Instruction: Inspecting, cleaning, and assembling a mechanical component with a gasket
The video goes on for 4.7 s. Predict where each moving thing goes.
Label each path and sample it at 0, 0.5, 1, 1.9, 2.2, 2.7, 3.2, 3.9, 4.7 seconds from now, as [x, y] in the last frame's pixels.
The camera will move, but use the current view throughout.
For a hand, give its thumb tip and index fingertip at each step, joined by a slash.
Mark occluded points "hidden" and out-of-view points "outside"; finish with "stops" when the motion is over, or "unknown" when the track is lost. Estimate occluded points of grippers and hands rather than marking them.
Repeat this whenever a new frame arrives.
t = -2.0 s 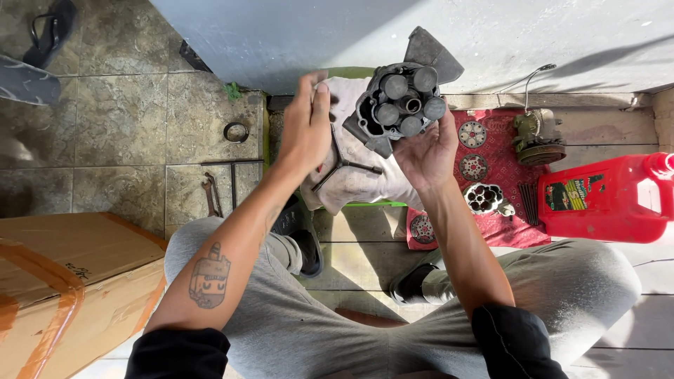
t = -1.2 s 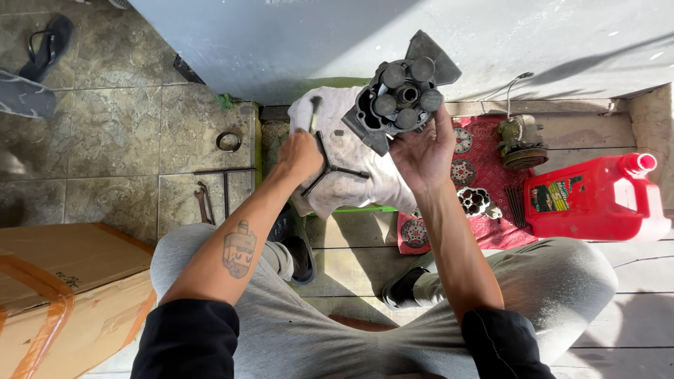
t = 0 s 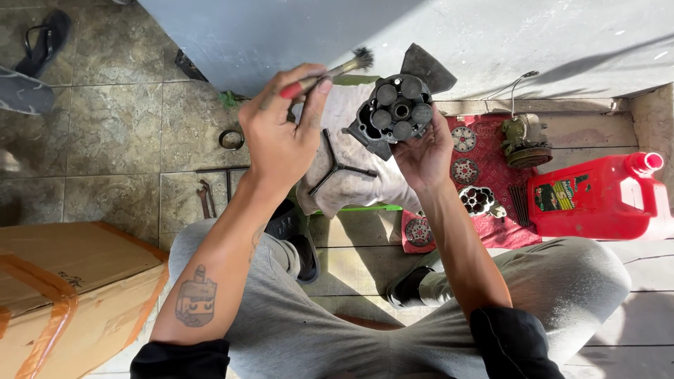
metal compressor cylinder block with pistons: [400, 105] [395, 107] [397, 106] [404, 109] [403, 109] [408, 106] [412, 105] [420, 109] [420, 114]
small brush with red-tipped handle: [327, 75] [330, 77] [330, 79] [371, 131] [373, 132] [403, 163] [408, 162] [348, 114] [322, 105]
left hand: [327, 84]/[321, 67] [331, 91]/[323, 70] [330, 88]/[323, 75] [376, 134]/[378, 130] [371, 140]/[379, 129] [397, 176]/[399, 174] [397, 180]/[403, 176] [353, 122]/[356, 115] [318, 91]/[321, 94]
right hand: [435, 109]/[408, 98] [428, 110]/[412, 97] [416, 117]/[420, 95] [423, 107]/[421, 100] [431, 105]/[407, 109] [453, 109]/[421, 101] [454, 108]/[425, 104] [461, 106]/[431, 109] [464, 101]/[430, 107]

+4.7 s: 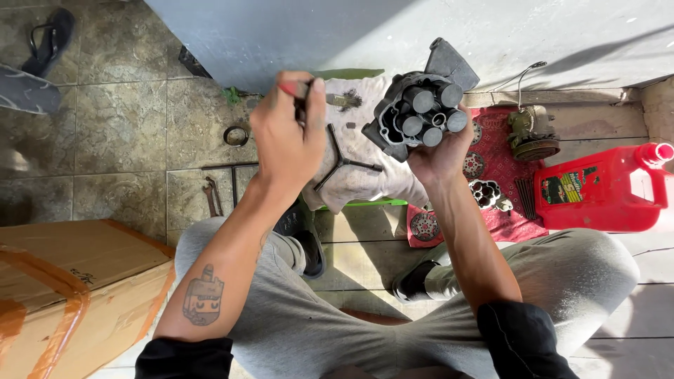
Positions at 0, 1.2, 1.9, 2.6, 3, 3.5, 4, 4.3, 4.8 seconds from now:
metal compressor cylinder block with pistons: [421, 105] [436, 138] [443, 138] [437, 140] [440, 140] [425, 130] [414, 126] [407, 129] [402, 133]
small brush with red-tipped handle: [321, 96] [355, 147] stops
small flat dark scraper piece: [351, 125] [343, 120] [412, 130] [409, 123] [408, 126] [398, 129] [387, 128] [382, 133] [378, 134]
left hand: [316, 82]/[319, 85] [347, 123]/[345, 123] [411, 132]/[412, 123] [404, 124]/[412, 114] [407, 130]/[409, 112] [399, 135]/[404, 125] [388, 131]/[390, 124] [383, 136]/[381, 132] [381, 137]/[377, 134]
right hand: [466, 90]/[432, 97] [480, 113]/[443, 115] [489, 120]/[455, 116] [484, 124]/[446, 123] [483, 120]/[446, 122] [458, 105]/[430, 112] [441, 102]/[413, 107] [436, 103]/[409, 111] [428, 104]/[402, 115]

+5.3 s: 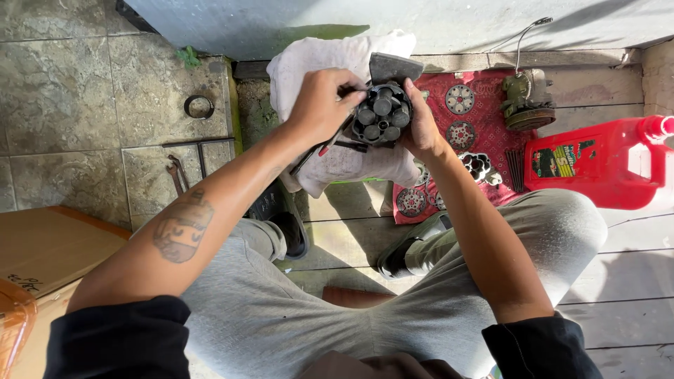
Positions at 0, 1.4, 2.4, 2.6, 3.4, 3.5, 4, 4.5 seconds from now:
small flat dark scraper piece: [364, 91] hidden [364, 67] hidden hidden hidden hidden hidden
left hand: [361, 95]/[367, 88] [377, 84]/[383, 80] [368, 75]/[365, 73] [367, 93]/[378, 94] [371, 108]/[376, 96] [371, 107]/[377, 93] [373, 116]/[373, 96] [371, 116]/[382, 96]
right hand: [411, 81]/[379, 87] [406, 85]/[379, 86] [405, 86]/[377, 90] [403, 86]/[382, 88] [403, 84]/[376, 87] [403, 84]/[374, 87] [398, 85]/[374, 87] [393, 89]/[377, 99]

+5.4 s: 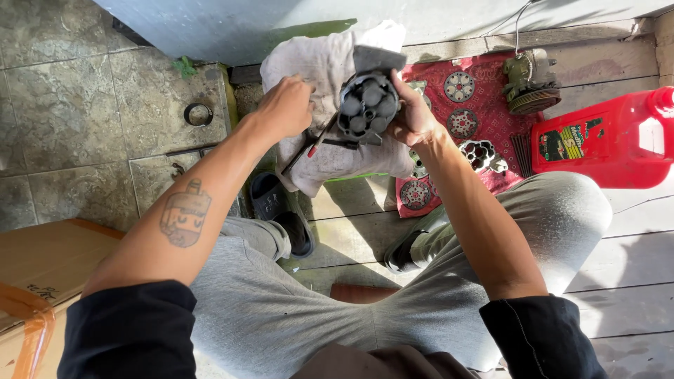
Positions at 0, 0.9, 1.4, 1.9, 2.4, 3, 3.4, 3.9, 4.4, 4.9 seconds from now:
metal compressor cylinder block with pistons: [370, 99] [425, 64] [410, 85] [402, 99] [403, 101] [393, 109] [387, 116] [385, 120] [388, 120] [403, 114]
small flat dark scraper piece: [313, 88] [328, 86] hidden hidden hidden hidden hidden hidden hidden hidden
left hand: [306, 107]/[311, 100] [316, 91]/[324, 87] [430, 85]/[406, 40] [419, 111]/[403, 53] [429, 119]/[390, 61] [420, 120]/[387, 78] [413, 102]/[375, 91] [417, 106]/[373, 95] [403, 133]/[374, 90] [408, 134]/[373, 61]
right hand: [396, 72]/[365, 83] [487, 58]/[439, 52] [439, 84]/[414, 72] [450, 78]/[405, 79] [451, 88]/[401, 85] [446, 86]/[394, 89] [440, 93]/[387, 97] [410, 125]/[396, 95] [402, 149]/[395, 82] [398, 161]/[413, 83]

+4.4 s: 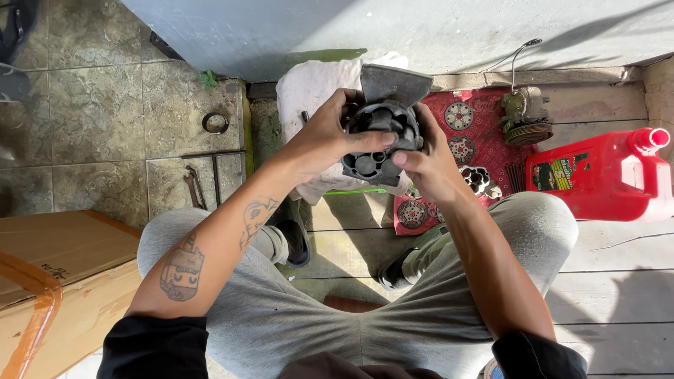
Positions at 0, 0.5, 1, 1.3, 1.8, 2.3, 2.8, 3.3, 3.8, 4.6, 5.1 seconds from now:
metal compressor cylinder block with pistons: [382, 132] [394, 126] [398, 122] [402, 121] [389, 120] [382, 124] [389, 120] [405, 105] [404, 95] [355, 105] [356, 116]
left hand: [393, 142]/[372, 105] [395, 141]/[370, 79] [385, 131]/[387, 111] [386, 128]/[393, 112] [377, 87]/[368, 88] [396, 117]/[373, 98] [403, 118]/[373, 91] [405, 131]/[372, 66] [369, 87]/[362, 49] [325, 99]/[347, 96] [329, 103]/[348, 97]
right hand: [392, 157]/[391, 99] [387, 166]/[406, 101] [380, 159]/[407, 106] [381, 159]/[411, 105] [409, 155]/[400, 106] [406, 151]/[395, 121] [400, 151]/[402, 123] [399, 132]/[405, 123] [402, 168]/[439, 94] [354, 153]/[373, 115] [356, 158]/[412, 107]

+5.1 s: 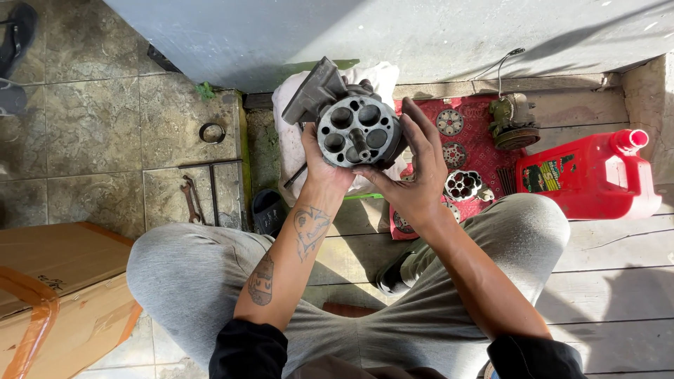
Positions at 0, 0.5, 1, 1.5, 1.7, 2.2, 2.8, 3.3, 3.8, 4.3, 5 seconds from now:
left hand: [323, 110]/[341, 104] [325, 108]/[342, 106] [327, 111]/[342, 107] [331, 117]/[338, 107] [333, 110]/[336, 100] [327, 113]/[326, 105] [327, 114]/[327, 106] [328, 112]/[331, 106] [319, 113]/[345, 94] [317, 109]/[335, 97] [321, 113]/[347, 78]
right hand: [351, 161]/[403, 112] [354, 162]/[401, 112] [349, 162]/[391, 109] [354, 165]/[402, 111] [354, 163]/[403, 109] [356, 166]/[407, 111] [355, 166]/[406, 112] [362, 166]/[410, 111] [352, 164]/[401, 110] [357, 173]/[402, 129] [357, 166]/[393, 122]

